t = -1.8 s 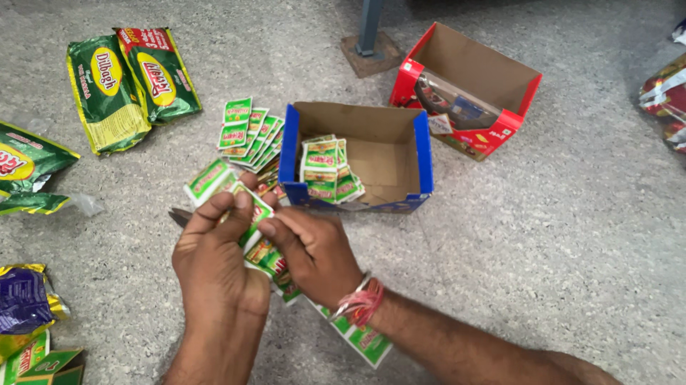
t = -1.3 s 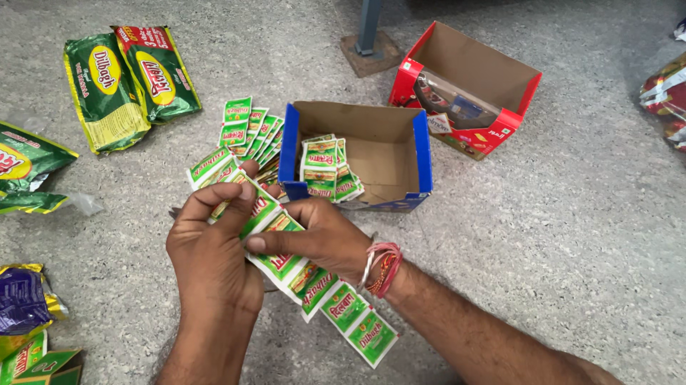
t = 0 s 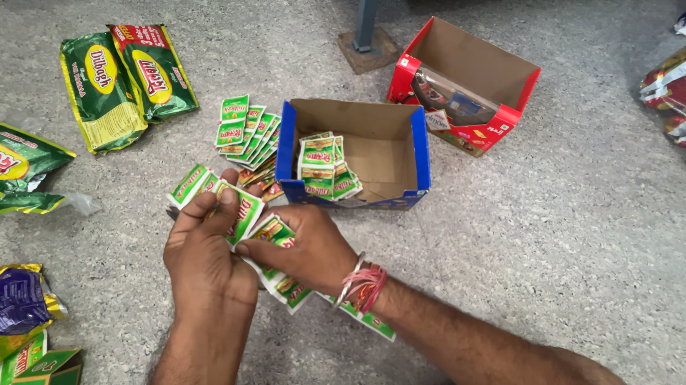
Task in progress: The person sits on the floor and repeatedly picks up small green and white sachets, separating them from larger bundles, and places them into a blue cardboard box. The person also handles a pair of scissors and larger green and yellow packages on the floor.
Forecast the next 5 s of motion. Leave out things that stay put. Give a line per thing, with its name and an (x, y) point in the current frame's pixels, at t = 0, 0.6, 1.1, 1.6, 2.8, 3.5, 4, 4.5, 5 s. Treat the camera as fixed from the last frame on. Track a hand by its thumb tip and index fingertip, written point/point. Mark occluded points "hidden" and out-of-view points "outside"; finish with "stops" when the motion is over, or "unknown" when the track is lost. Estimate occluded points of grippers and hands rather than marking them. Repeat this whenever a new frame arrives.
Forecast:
long strips of green sachets: (254, 228) (219, 205) (243, 215) (268, 211) (265, 230) stops
short green sachet pair: hidden (306, 227) (333, 154) (312, 156) stops
left hand: (228, 196)/(212, 195) (217, 192)/(198, 180) (235, 202)/(222, 184) (264, 214)/(243, 180) (251, 189)/(250, 166) (255, 191)/(254, 171) (258, 199)/(253, 176) (245, 187)/(239, 168) (250, 194)/(243, 176)
right hand: (243, 251)/(244, 236) (277, 195)/(282, 183) (336, 161)/(352, 112) (322, 170)/(320, 130) (265, 210)/(262, 216) (267, 206)/(269, 214) (266, 211)/(274, 222) stops

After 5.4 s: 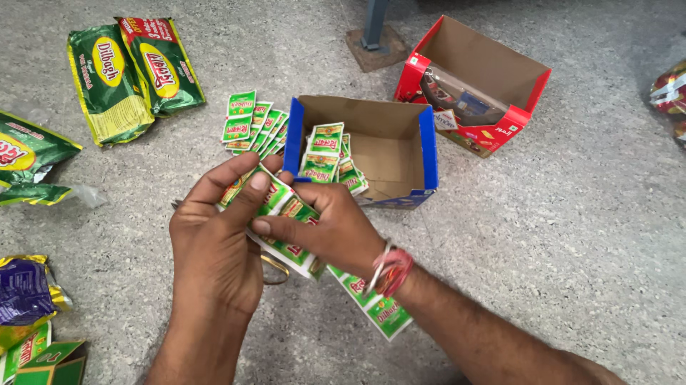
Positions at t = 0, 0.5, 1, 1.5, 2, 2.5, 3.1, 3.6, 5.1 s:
long strips of green sachets: (277, 220) (283, 218) (273, 220) (252, 202) (254, 206) (299, 209) (298, 207) (298, 218) (264, 225)
short green sachet pair: hidden hidden hidden (293, 235) (347, 181) (338, 151) (318, 154) stops
left hand: (261, 179)/(253, 160) (260, 179)/(253, 162) (247, 180)/(243, 162) (242, 185)/(235, 170) (252, 194)/(234, 176) (283, 196)/(285, 182) (284, 207)/(264, 168) (273, 188)/(259, 156) (249, 189)/(238, 161)
right hand: (260, 226)/(260, 215) (265, 229)/(259, 218) (259, 230)/(261, 232) (261, 235)/(260, 226) (349, 145)/(333, 130) (342, 165)/(346, 111) (325, 162)/(326, 147) (305, 204)/(286, 187) (271, 211)/(273, 220)

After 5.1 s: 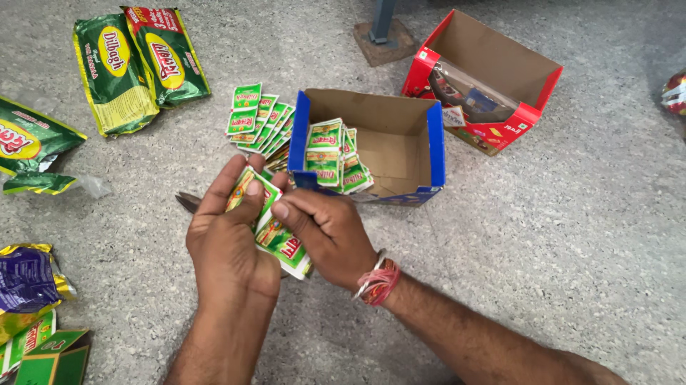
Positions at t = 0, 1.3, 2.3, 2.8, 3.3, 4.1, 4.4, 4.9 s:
long strips of green sachets: (269, 221) (258, 206) (253, 207) (268, 205) (270, 205) (301, 203) (299, 221) (284, 217)
short green sachet pair: hidden (298, 234) (355, 166) (356, 154) (328, 146) (321, 152) stops
left hand: (255, 185)/(245, 157) (250, 185)/(241, 166) (249, 192)/(235, 179) (263, 191)/(257, 174) (263, 190)/(258, 172) (332, 218)/(280, 164) (277, 183)/(272, 159) (268, 180)/(263, 153)
right hand: (277, 207)/(278, 217) (272, 240)/(276, 232) (364, 160)/(378, 120) (364, 141)/(365, 131) (346, 159)/(351, 123) (311, 176)/(302, 176) (304, 203)/(293, 197) (288, 194)/(277, 209)

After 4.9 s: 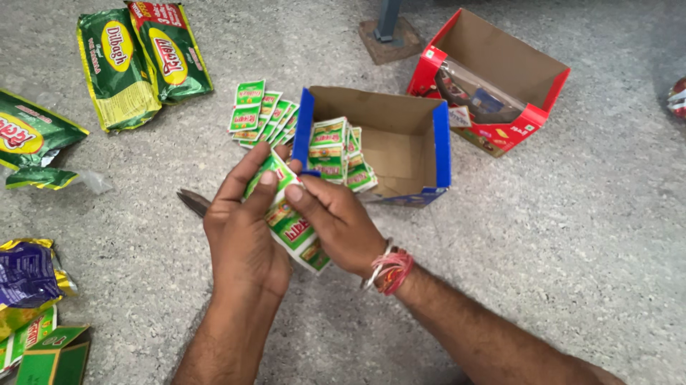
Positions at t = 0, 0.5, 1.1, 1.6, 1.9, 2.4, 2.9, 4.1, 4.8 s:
long strips of green sachets: (287, 212) (288, 208) (291, 204) (286, 211) (287, 209) (292, 208) (283, 209) (258, 198) (270, 197)
short green sachet pair: hidden hidden hidden hidden hidden hidden hidden (358, 147) (336, 150)
left hand: (272, 174)/(267, 147) (278, 180)/(276, 153) (282, 172)/(282, 140) (275, 172)/(271, 146) (273, 169)/(273, 148) (269, 169)/(269, 147) (265, 174)/(262, 154) (251, 173)/(242, 156) (270, 182)/(247, 158)
right hand: (292, 189)/(280, 204) (294, 196)/(288, 201) (299, 192)/(294, 195) (294, 192)/(298, 207) (286, 198)/(295, 205) (279, 213)/(280, 208) (273, 219)/(275, 211) (370, 155)/(397, 110) (346, 168)/(345, 141)

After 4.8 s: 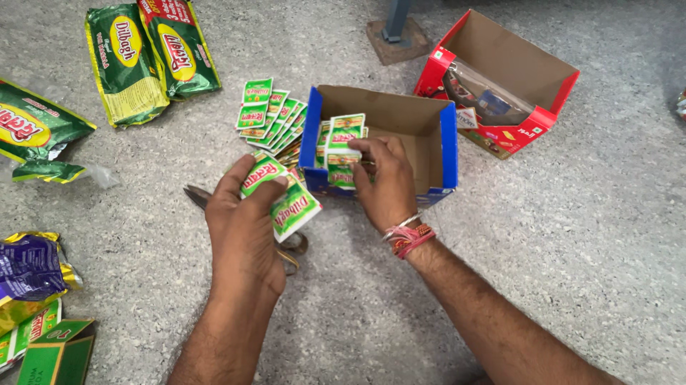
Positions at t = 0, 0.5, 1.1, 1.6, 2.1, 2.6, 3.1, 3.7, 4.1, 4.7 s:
long strips of green sachets: (279, 196) (278, 181) (284, 177) (279, 186) (277, 201) (276, 203) (273, 195) (271, 202) (267, 196) (232, 183)
left hand: (280, 181)/(257, 156) (282, 176)/(276, 150) (263, 152)/(272, 132) (277, 157)/(276, 134) (259, 166)/(258, 142) (260, 171)/(258, 151) (253, 159)/(256, 148) (251, 166)/(246, 157) (250, 164)/(246, 155) (239, 163)/(215, 142)
right hand: (354, 168)/(353, 142) (336, 174)/(334, 146) (311, 194)/(299, 190) (300, 203)/(286, 209) (293, 203)/(280, 206) (290, 208)/(291, 217) (280, 224)/(275, 221) (281, 223)/(277, 230) (277, 232)/(276, 224) (279, 224)/(275, 212)

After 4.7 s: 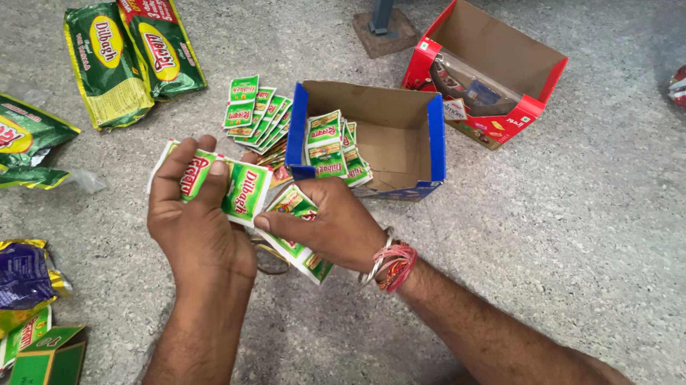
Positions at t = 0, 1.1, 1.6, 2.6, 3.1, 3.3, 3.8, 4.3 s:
blue cardboard box: (366, 140) (366, 140) (366, 140) (376, 156) (376, 157) stops
long strips of green sachets: (212, 184) (286, 197) (317, 183) hidden hidden hidden hidden hidden
stack of green sachets: (339, 154) (339, 154) (339, 154) (342, 171) (344, 173) (345, 171) (334, 168) (338, 169)
left hand: (218, 163)/(192, 142) (270, 183)/(260, 156) (284, 187)/(267, 145) (331, 219)/(311, 178) (349, 224)/(322, 194) (351, 226)/(316, 193) (347, 220)/(323, 189) (342, 214)/(317, 171)
right hand: (262, 224)/(259, 212) (309, 178)/(300, 149) (312, 172)/(319, 146) (350, 139)/(361, 138) (336, 149)/(340, 172) (324, 171)/(327, 175) (327, 182)/(339, 167) (337, 166)/(363, 170)

